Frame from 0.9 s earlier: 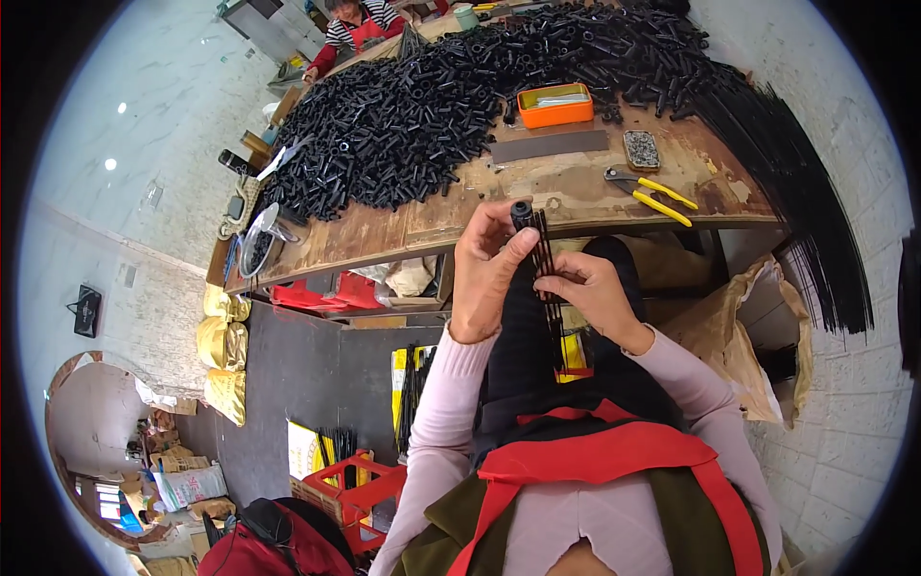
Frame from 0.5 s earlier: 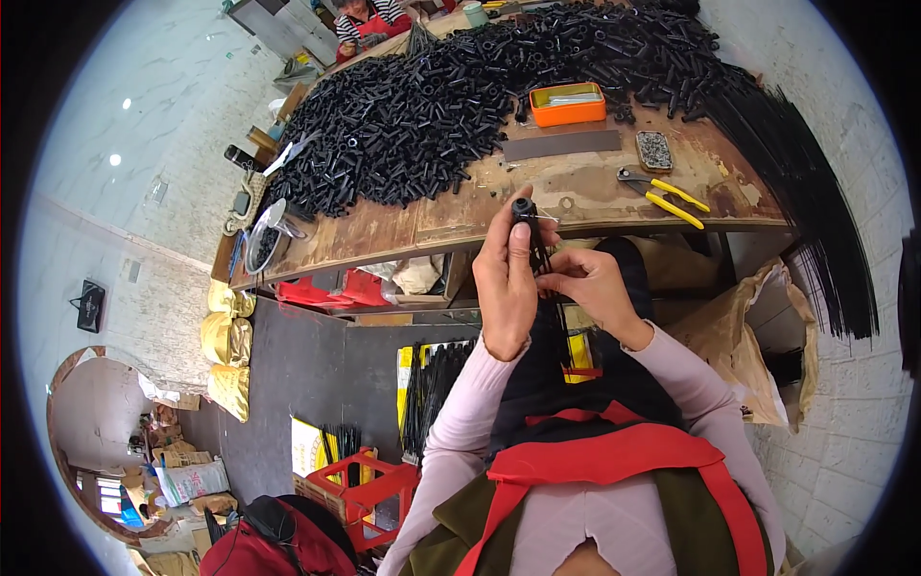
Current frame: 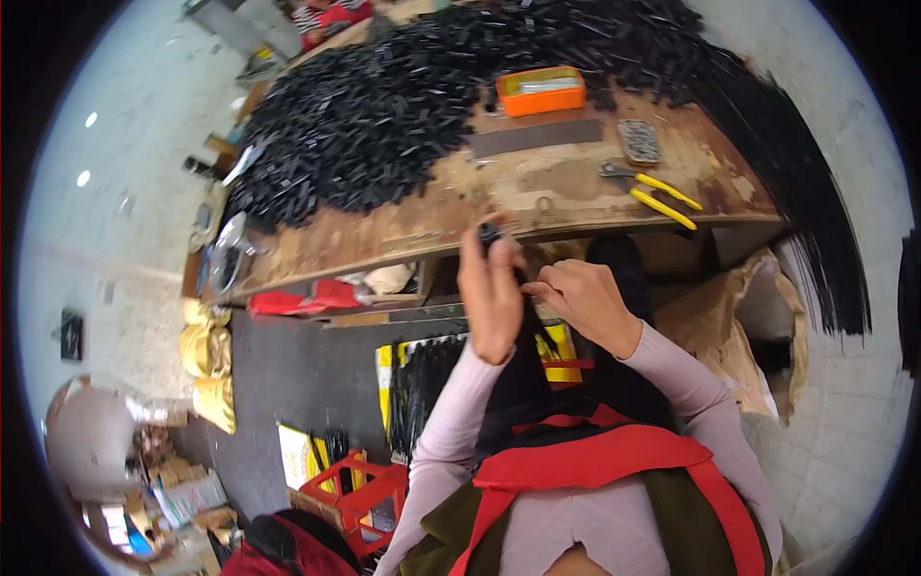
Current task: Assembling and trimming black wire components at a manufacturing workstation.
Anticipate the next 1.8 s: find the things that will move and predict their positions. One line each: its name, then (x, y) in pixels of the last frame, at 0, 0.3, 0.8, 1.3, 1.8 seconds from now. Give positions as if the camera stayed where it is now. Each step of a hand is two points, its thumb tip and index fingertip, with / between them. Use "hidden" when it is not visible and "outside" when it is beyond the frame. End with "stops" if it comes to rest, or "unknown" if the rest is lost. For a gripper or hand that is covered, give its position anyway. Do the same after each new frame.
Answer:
black wire bundle with plastic hub: (518, 281) (540, 254) (536, 277) (533, 328) (558, 375)
yellow-handled cutting pliers: (649, 190) (641, 186) (636, 257) (601, 328) (624, 399)
left hand: (499, 238)/(503, 221) (541, 228)/(549, 224) (554, 256)/(545, 246) (554, 333)/(565, 294) (582, 391)/(597, 349)
right hand: (535, 291)/(550, 286) (653, 216)/(664, 185) (625, 269)/(610, 271) (610, 311)/(582, 269) (624, 440)/(619, 395)

